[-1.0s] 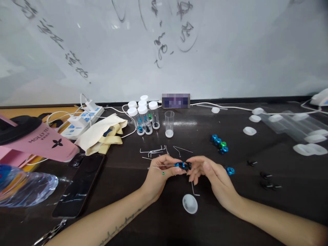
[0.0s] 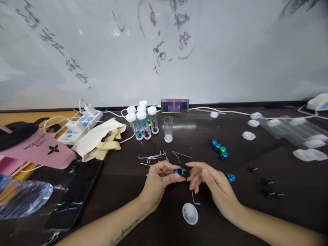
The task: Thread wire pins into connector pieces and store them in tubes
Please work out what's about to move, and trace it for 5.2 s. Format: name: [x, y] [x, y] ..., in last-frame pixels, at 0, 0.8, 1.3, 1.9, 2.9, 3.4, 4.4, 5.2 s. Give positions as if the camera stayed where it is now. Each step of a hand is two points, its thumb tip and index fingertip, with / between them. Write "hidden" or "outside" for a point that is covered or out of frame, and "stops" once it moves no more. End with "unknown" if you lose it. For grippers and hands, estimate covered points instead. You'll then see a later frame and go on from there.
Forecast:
right hand: [202, 169]/[187, 167] [203, 171]/[186, 167] [190, 179]/[187, 173] [190, 180]/[186, 167] [190, 178]/[187, 169] [190, 178]/[187, 173] [199, 172]/[187, 170] [200, 170]/[187, 169]

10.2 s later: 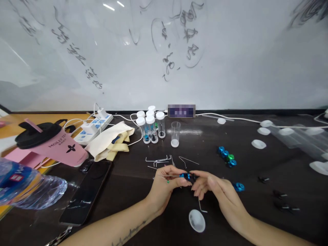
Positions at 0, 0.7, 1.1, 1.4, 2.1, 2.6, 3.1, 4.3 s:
left hand: [189, 181]/[184, 175] [189, 181]/[185, 174] [189, 181]/[185, 175] [191, 185]/[187, 177] stops
right hand: [207, 176]/[192, 172] [206, 177]/[191, 172] [199, 181]/[193, 171] [196, 185]/[193, 179] [197, 185]/[193, 182] [199, 186]/[194, 182] [199, 183]/[193, 177] [197, 182]/[193, 183]

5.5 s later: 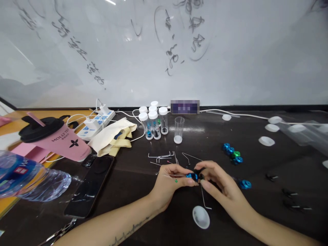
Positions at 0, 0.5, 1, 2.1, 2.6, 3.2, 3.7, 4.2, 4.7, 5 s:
right hand: [202, 177]/[198, 171] [202, 176]/[199, 183] [199, 178]/[197, 171] [218, 172]/[201, 172] [218, 173]/[199, 172] [207, 176]/[200, 167] [201, 179]/[198, 176] [208, 174]/[199, 173] [210, 172]/[198, 172] [211, 173]/[199, 172]

